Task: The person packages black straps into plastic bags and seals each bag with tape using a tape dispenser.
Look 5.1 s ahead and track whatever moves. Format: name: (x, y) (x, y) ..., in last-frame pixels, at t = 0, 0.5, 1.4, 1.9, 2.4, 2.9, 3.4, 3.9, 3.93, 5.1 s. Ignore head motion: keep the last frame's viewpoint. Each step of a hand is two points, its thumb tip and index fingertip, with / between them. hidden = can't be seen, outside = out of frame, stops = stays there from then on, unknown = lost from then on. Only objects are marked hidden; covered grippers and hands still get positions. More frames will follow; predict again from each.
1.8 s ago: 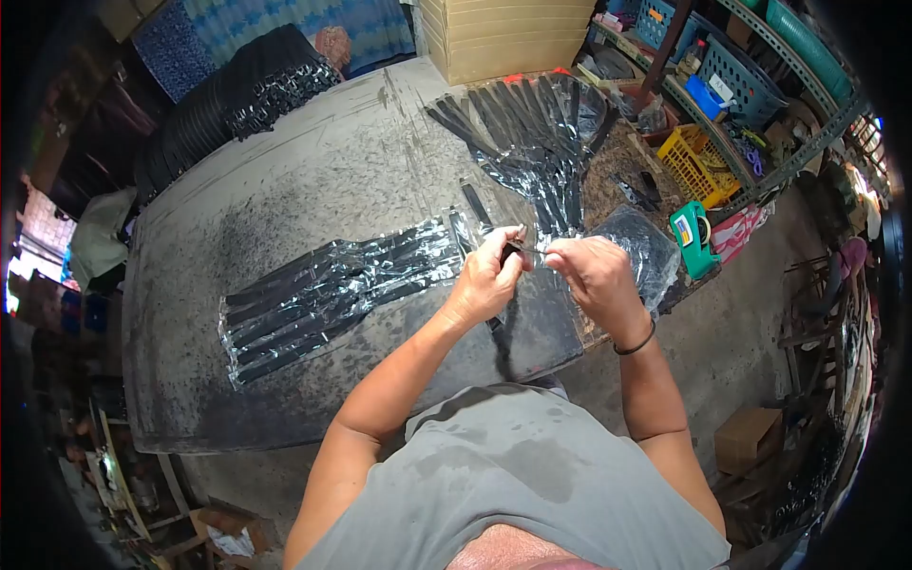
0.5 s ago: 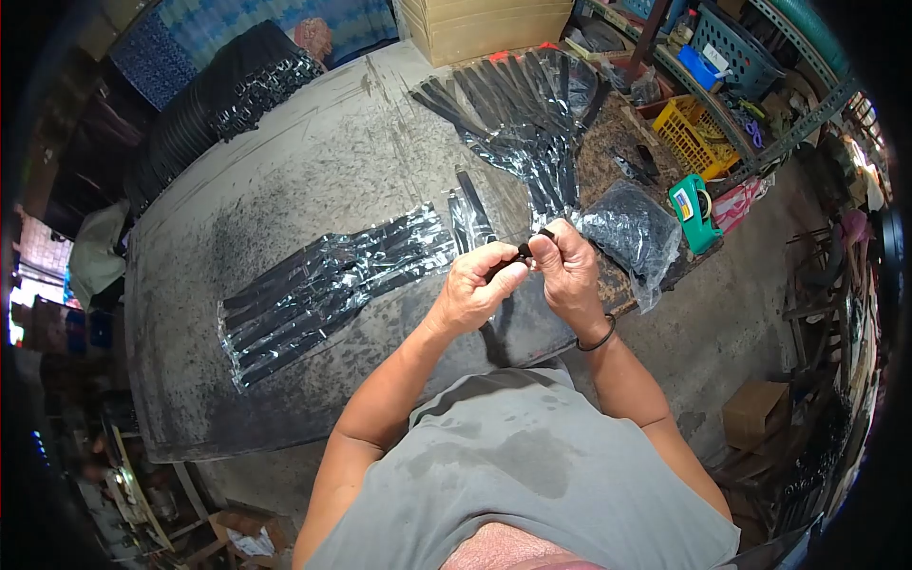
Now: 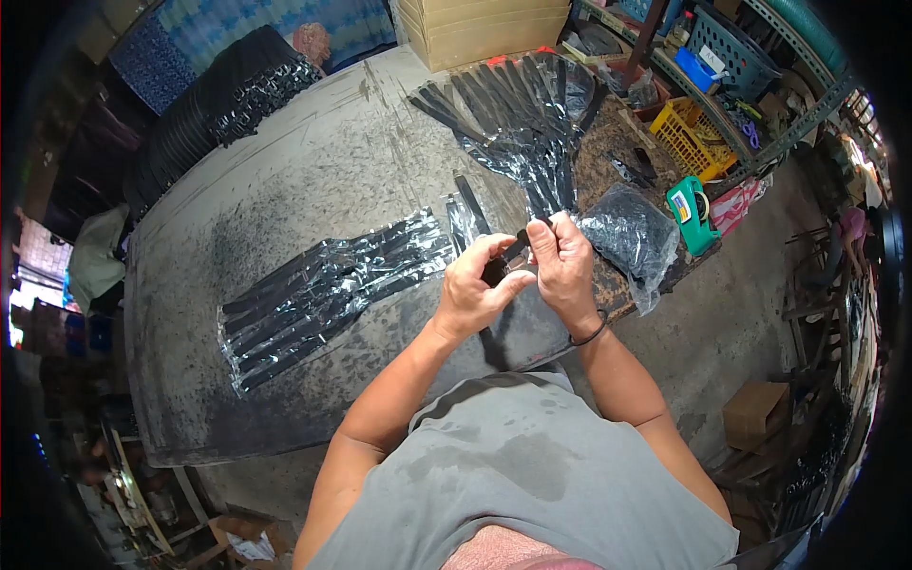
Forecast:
black Y-shaped strap in clear sleeve: (479, 239) (477, 236) (470, 299) (485, 301) (495, 304) (591, 373) (563, 366) (397, 306) (379, 307) hidden
short black buckle tab: (527, 238) (540, 246) (532, 253) (542, 209) (547, 219) hidden hidden hidden hidden hidden
left hand: (527, 266)/(511, 240) (519, 267)/(507, 243) (505, 273)/(494, 252) (510, 275)/(518, 266) (541, 232)/(547, 243) (551, 433)/(574, 411) (514, 427)/(559, 407) (335, 404)/(343, 393) (317, 399)/(325, 389) (385, 352)/(375, 328)
right hand: (529, 224)/(539, 245) (537, 244)/(533, 270) (527, 255)/(537, 266) (542, 198)/(552, 193) (535, 228)/(544, 225) (821, 264)/(784, 220) unknown

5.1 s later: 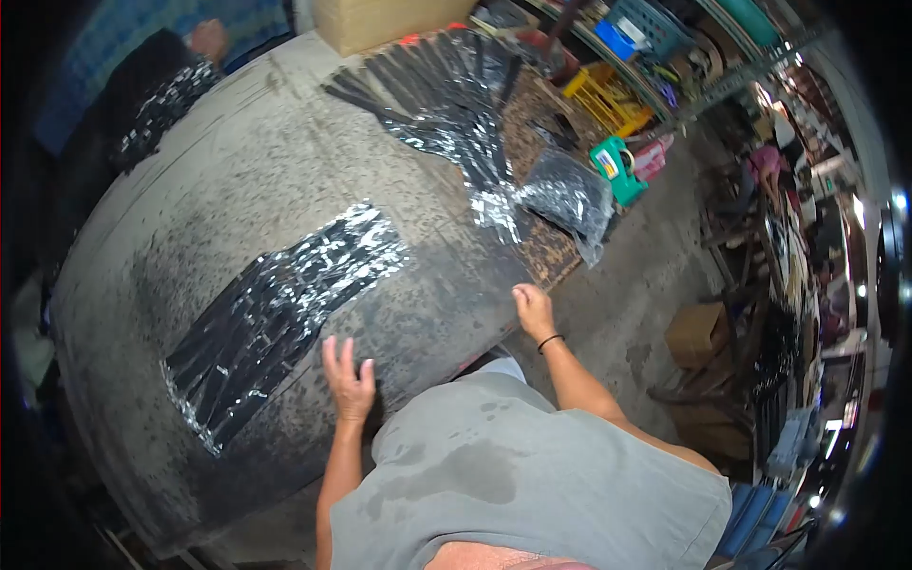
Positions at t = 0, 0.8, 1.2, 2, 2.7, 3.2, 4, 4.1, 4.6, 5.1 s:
black Y-shaped strap in clear sleeve: hidden hidden hidden (484, 128) (513, 213) (499, 138) (441, 175) (442, 184) (451, 191) (461, 214)
short black buckle tab: hidden hidden hidden hidden (584, 239) (570, 274) (486, 158) (484, 167) (494, 175) (500, 180)
left hand: (366, 362)/(349, 340) (519, 196)/(518, 191) (505, 165)/(507, 163) (493, 149)/(492, 149) (476, 179)/(471, 180) (480, 127)/(467, 125) (377, 45)/(368, 36) (371, 50)/(361, 42) (395, 53)/(380, 41) (441, 91)/(423, 81)
right hand: (517, 290)/(516, 289) (583, 229)/(593, 218) (589, 230)/(589, 230) (591, 230)/(590, 222) (584, 243)/(578, 232) (566, 258)/(556, 275) (474, 184)/(467, 186) (474, 193)/(468, 192) (482, 203)/(473, 205) (479, 192)/(467, 173)

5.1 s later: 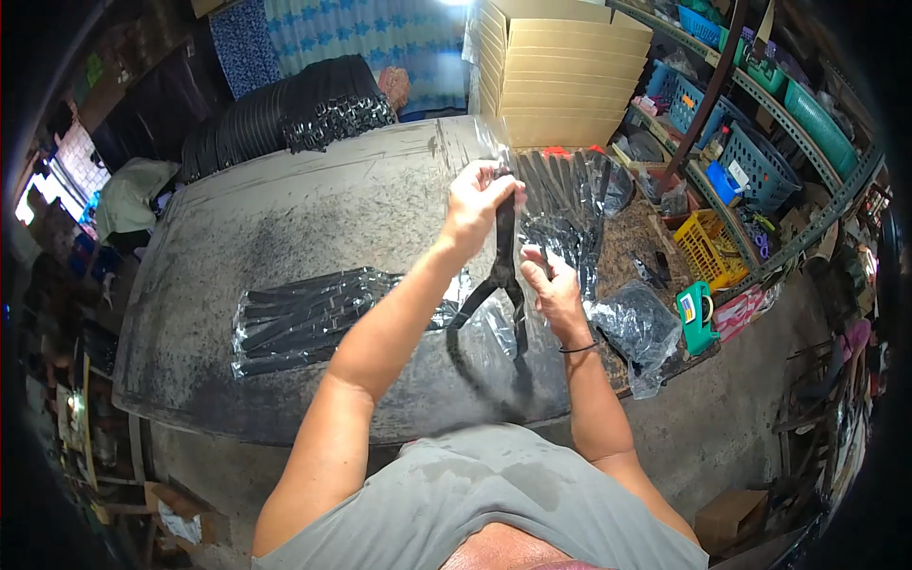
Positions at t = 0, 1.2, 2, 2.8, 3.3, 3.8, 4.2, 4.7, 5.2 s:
black Y-shaped strap in clear sleeve: (503, 274) (503, 314) (509, 320) (508, 340) (508, 342) (522, 348) (521, 356) (517, 361) (525, 369)
short black buckle tab: (546, 264) (541, 269) (562, 228) (549, 266) (550, 268) (550, 271) (542, 285) (544, 286) (542, 305)
left hand: (511, 180)/(504, 171) (517, 256)/(522, 255) (542, 253)/(551, 240) (538, 270)/(538, 247) (540, 284)/(549, 271) (532, 303)/(540, 298) (529, 305)/(533, 307) (528, 315)/(540, 320) (529, 326)/(527, 334)
right hand: (524, 265)/(525, 253) (531, 267)/(523, 267) (541, 228)/(539, 239) (556, 273)/(560, 269) (541, 270)/(544, 265) (547, 271)/(546, 291) (537, 287)/(537, 299) (542, 284)/(540, 302) (539, 306)/(534, 318)

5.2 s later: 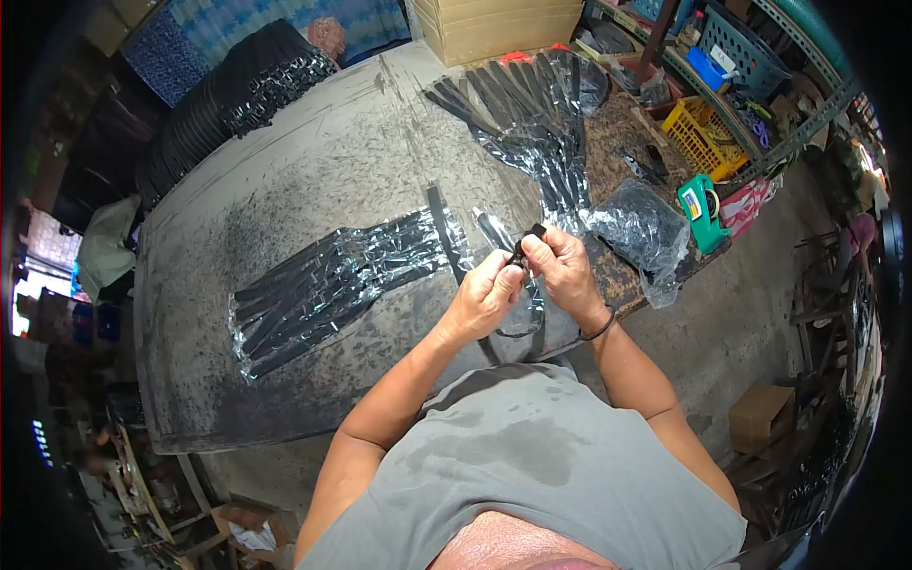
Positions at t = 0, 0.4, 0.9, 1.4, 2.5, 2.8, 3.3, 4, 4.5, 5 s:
black Y-shaped strap in clear sleeve: (524, 316) (524, 318) (524, 322) (525, 319) (502, 309) (500, 312) (514, 290) (501, 291) (569, 358) (512, 265)
short black buckle tab: (530, 238) (534, 247) (525, 255) (528, 242) (533, 267) (538, 254) (553, 197) hidden hidden hidden
left hand: (519, 266)/(520, 273) (511, 270)/(503, 255) (509, 272)/(513, 278) (518, 275)/(510, 267) (514, 270)/(508, 253) (523, 267)/(514, 252) (523, 274)/(526, 239) (565, 297)/(583, 272) (550, 382)/(618, 369) (457, 392)/(482, 382)
right hand: (526, 240)/(524, 254) (526, 250)/(524, 263) (519, 261)/(525, 271) (520, 244)/(532, 255) (530, 261)/(532, 266) (534, 251)/(542, 255) (540, 195)/(552, 190) (586, 182)/(591, 179) unknown

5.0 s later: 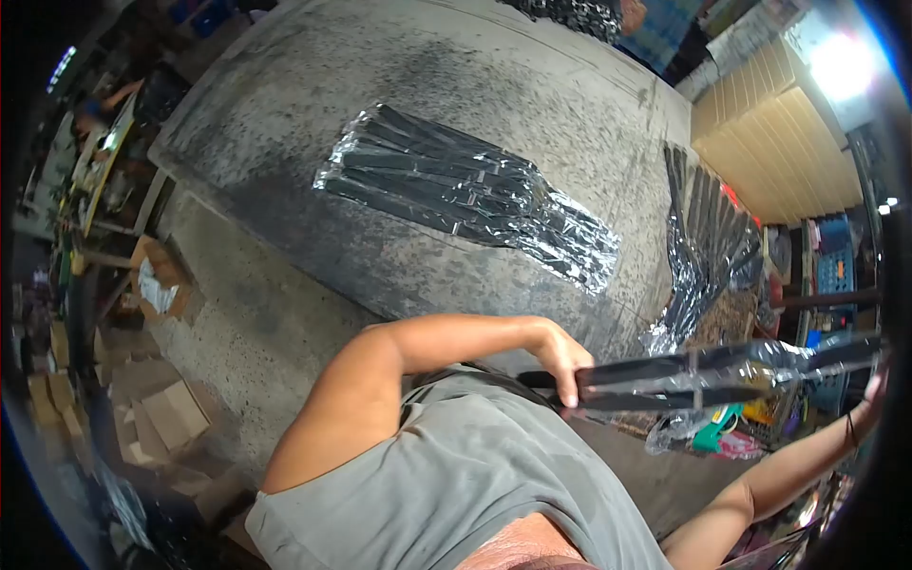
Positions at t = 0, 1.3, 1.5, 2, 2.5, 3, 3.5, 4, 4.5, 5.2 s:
black Y-shaped strap in clear sleeve: (698, 380) (484, 207) hidden hidden hidden hidden hidden hidden hidden hidden
black Y-shaped strap in clear sleeve: hidden hidden hidden hidden hidden (700, 289) (743, 302) (679, 346) (679, 357) (688, 329)
short black buckle tab: hidden hidden hidden hidden hidden hidden (680, 422) (670, 429) (649, 429) (677, 348)
left hand: (567, 410)/(577, 414) (397, 149)/(387, 110) (421, 200)/(404, 162) (632, 340)/(637, 331) (689, 313)/(690, 317) (692, 305)/(692, 308) (722, 317)/(718, 311) (667, 351)/(667, 333) (678, 349)/(679, 341) (701, 322)/(699, 319)

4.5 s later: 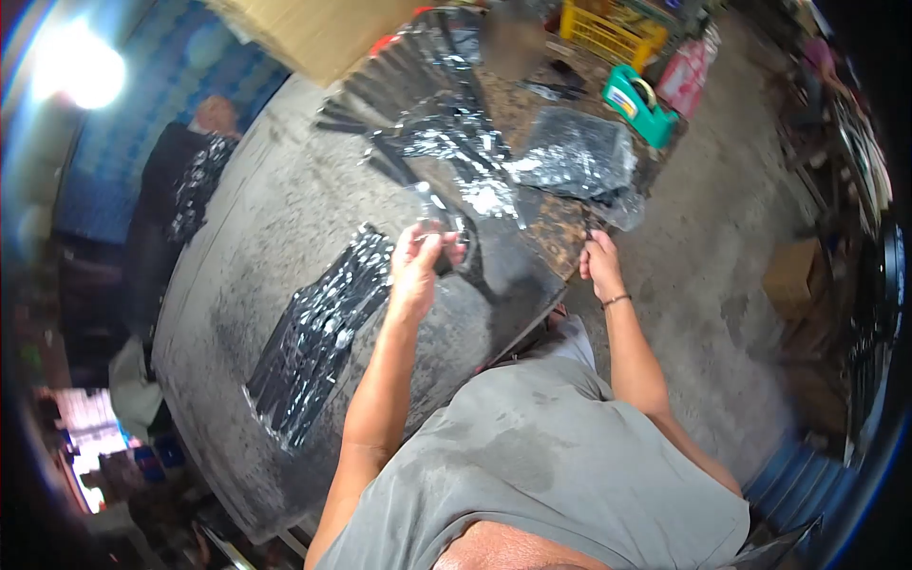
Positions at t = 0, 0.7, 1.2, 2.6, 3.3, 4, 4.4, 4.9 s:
black Y-shaped strap in clear sleeve: (453, 228) (413, 218) (397, 226) (384, 256) (395, 256) (399, 279) (404, 274) (394, 279)
short black buckle tab: (590, 235) (442, 228) (435, 220) (409, 223) (444, 223) (429, 256) (457, 255) (428, 250)
left hand: (435, 236)/(435, 224) (393, 213)/(403, 200) (399, 220)/(404, 216) (429, 243)/(398, 204) (418, 226)/(414, 208) (450, 255)/(452, 241) (441, 270)/(448, 270) (436, 273)/(445, 265)
right hand: (588, 240)/(584, 240) (429, 249)/(435, 258) (421, 241)/(427, 252) (417, 239)/(415, 226) (452, 230)/(457, 223) (433, 247)/(441, 236) (448, 217)/(442, 251) (416, 237)/(435, 245)

